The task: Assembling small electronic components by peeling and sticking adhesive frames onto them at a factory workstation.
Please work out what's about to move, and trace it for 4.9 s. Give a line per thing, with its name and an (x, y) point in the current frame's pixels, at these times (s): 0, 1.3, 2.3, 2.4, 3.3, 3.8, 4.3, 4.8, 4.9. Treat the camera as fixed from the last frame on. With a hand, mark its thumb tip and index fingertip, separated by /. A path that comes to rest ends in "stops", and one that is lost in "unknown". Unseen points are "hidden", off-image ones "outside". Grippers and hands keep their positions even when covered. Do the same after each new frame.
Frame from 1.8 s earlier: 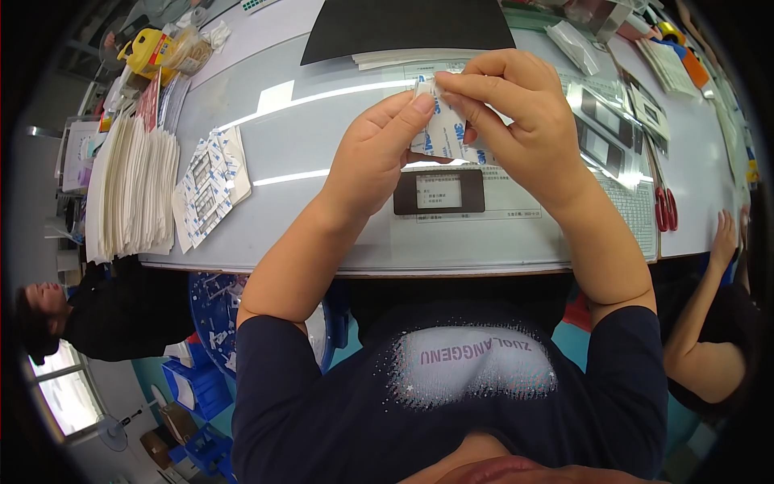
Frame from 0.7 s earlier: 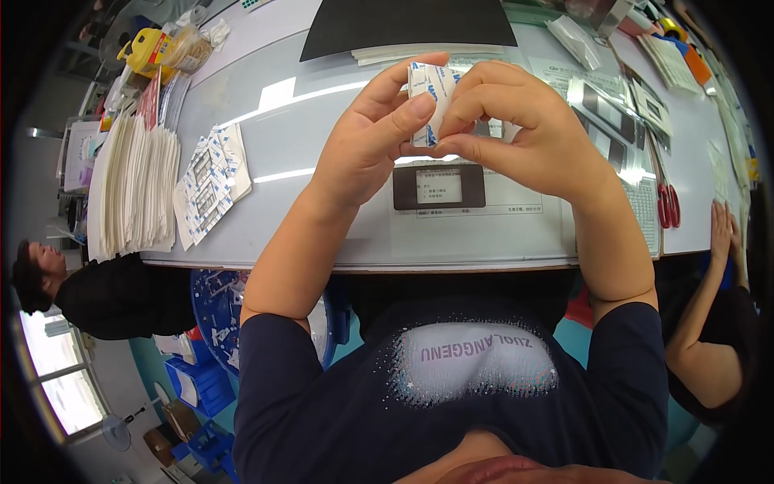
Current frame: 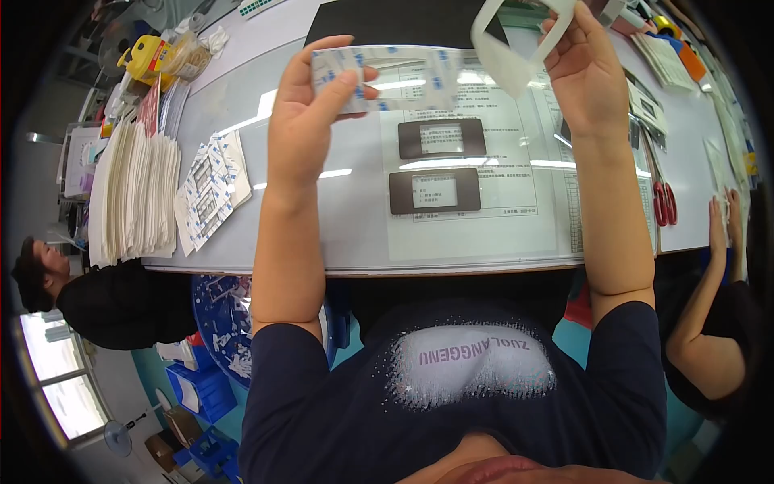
stack of white 3M adhesive frames: (387, 79) hidden (303, 111) stops
white 3M adhesive frame: (520, 39) (386, 56) (437, 130) (437, 131) (437, 141) stops
left hand: (344, 77)/(337, 45) (360, 88)/(356, 91) (395, 146)/(379, 145) (395, 148)/(379, 147) (392, 170)/(381, 164) (390, 173)/(378, 164) (390, 173)/(379, 163) (388, 167)/(408, 138) (388, 164)/(404, 132)
right hand: (558, 44)/(542, 47) (456, 62)/(455, 61) (492, 143)/(507, 146) (492, 145)/(507, 147) (497, 162)/(507, 156) (502, 167)/(509, 158) (502, 169)/(509, 159) (500, 157)/(472, 127) (500, 156)/(475, 122)

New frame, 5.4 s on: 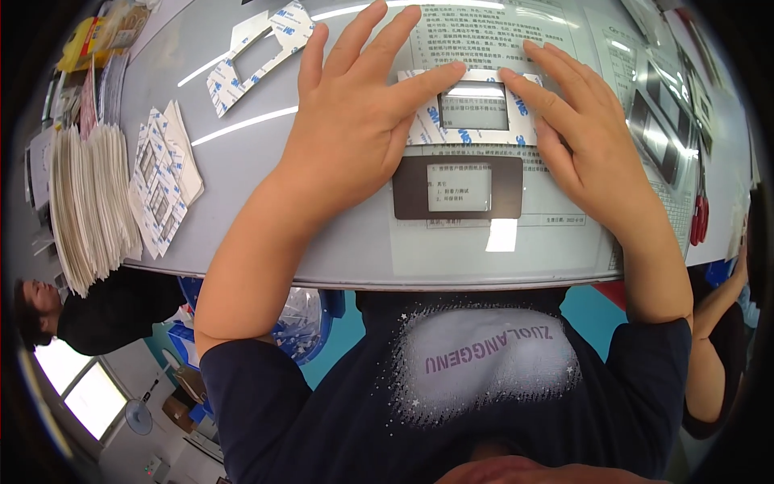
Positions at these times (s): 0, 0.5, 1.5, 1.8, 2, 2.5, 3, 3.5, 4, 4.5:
stack of white 3M adhesive frames: (258, 57) (258, 57) (258, 57) (258, 57) (258, 57) (269, 39) (256, 33) (560, 95) (571, 118) (591, 152)
left hand: (401, 98)/(460, 74) (388, 101)/(443, 79) (412, 128)/(423, 73) (406, 133)/(414, 77) (407, 132)/(415, 74) (289, 63)/(264, 28) (200, 42)/(192, 37) (532, 47)/(567, 14) (547, 75)/(575, 44) (539, 91)/(569, 53)
right hand: (553, 122)/(514, 77) (552, 117)/(514, 76) (485, 123)/(470, 68) (542, 112)/(526, 70) (518, 110)/(500, 70) (574, 108)/(563, 78) (570, 105)/(566, 66) (515, 185)/(570, 182) (528, 185)/(566, 181) (561, 179)/(591, 146)

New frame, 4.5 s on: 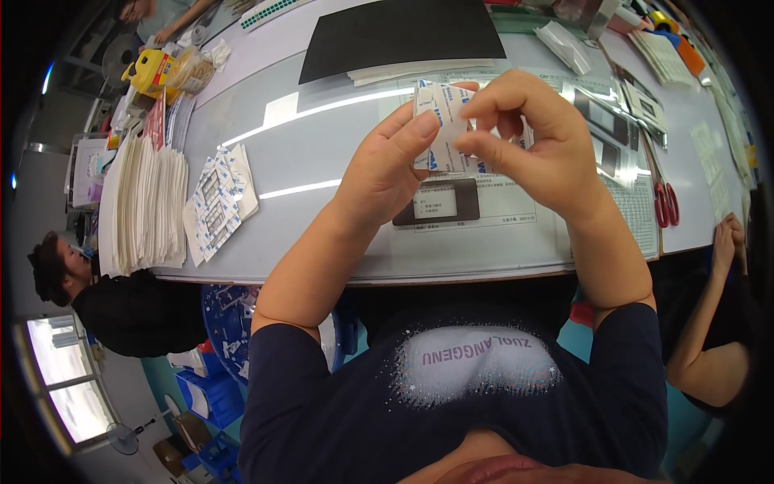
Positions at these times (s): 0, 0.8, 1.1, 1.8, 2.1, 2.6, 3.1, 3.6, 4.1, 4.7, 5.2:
stack of white 3M adhesive frames: (447, 126) (444, 137) (452, 96) (587, 144) (536, 113) (314, 117) (309, 138) stops
white 3M adhesive frame: hidden (448, 116) (541, 89) (657, 84) (635, 89) (569, 95) (482, 165) (395, 69) (443, 190) (438, 204) (438, 204)
left hand: (424, 112)/(465, 97) (413, 106)/(458, 108) (384, 94)/(408, 95) (546, 149)/(557, 167) (485, 130)/(489, 145) (292, 146)/(297, 151) (435, 150)/(417, 134) (332, 133)/(317, 131) (399, 211)/(383, 208) (398, 225)/(387, 222) (398, 225)/(388, 220)
right hand: (459, 154)/(463, 130) (475, 118)/(474, 109) (590, 80)/(609, 66) (674, 75)/(662, 37) (666, 66)/(663, 44) (619, 64)/(628, 46) (486, 128)/(486, 102) (483, 101)/(483, 85) (502, 203)/(514, 202) (492, 221)/(502, 218) (492, 220)/(502, 217)

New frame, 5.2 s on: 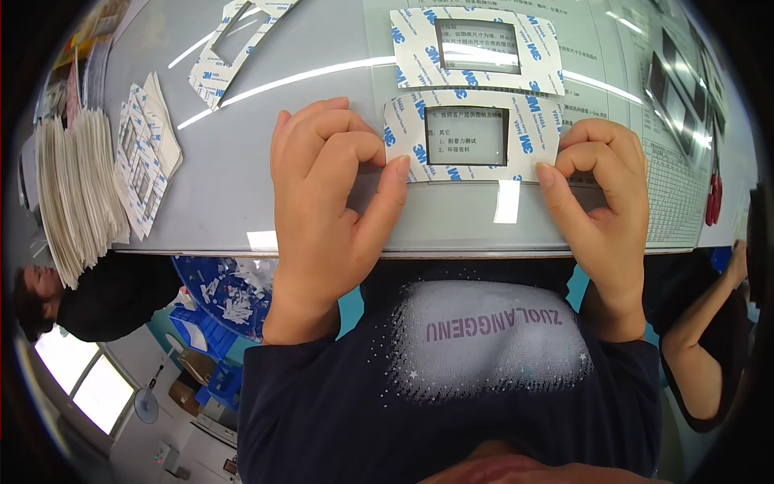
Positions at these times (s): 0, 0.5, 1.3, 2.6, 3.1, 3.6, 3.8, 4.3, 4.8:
left hand: (397, 165)/(382, 161) (398, 167)/(383, 162) (391, 159)/(389, 143) unknown

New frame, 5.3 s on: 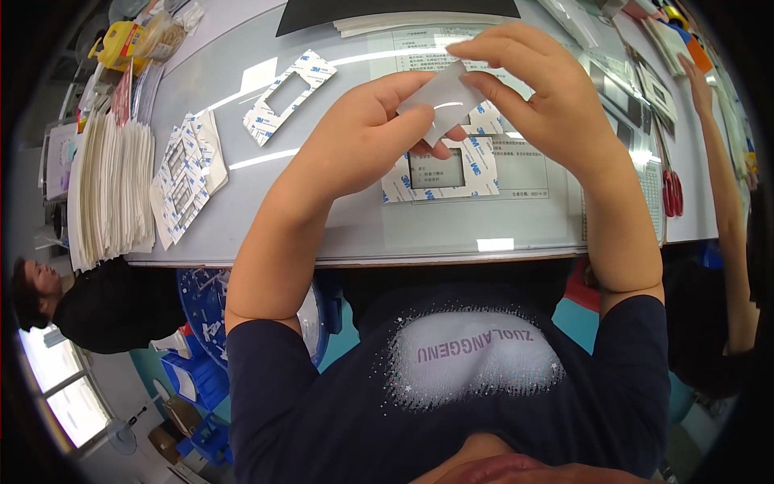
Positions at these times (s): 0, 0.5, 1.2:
small white protective film: (440, 102) (441, 107) (438, 143)
left hand: (428, 111)/(456, 94) (428, 104)/(461, 100) (426, 80)/(443, 112)
right hand: (477, 78)/(459, 46) (484, 94)/(480, 82) (472, 109)/(458, 99)

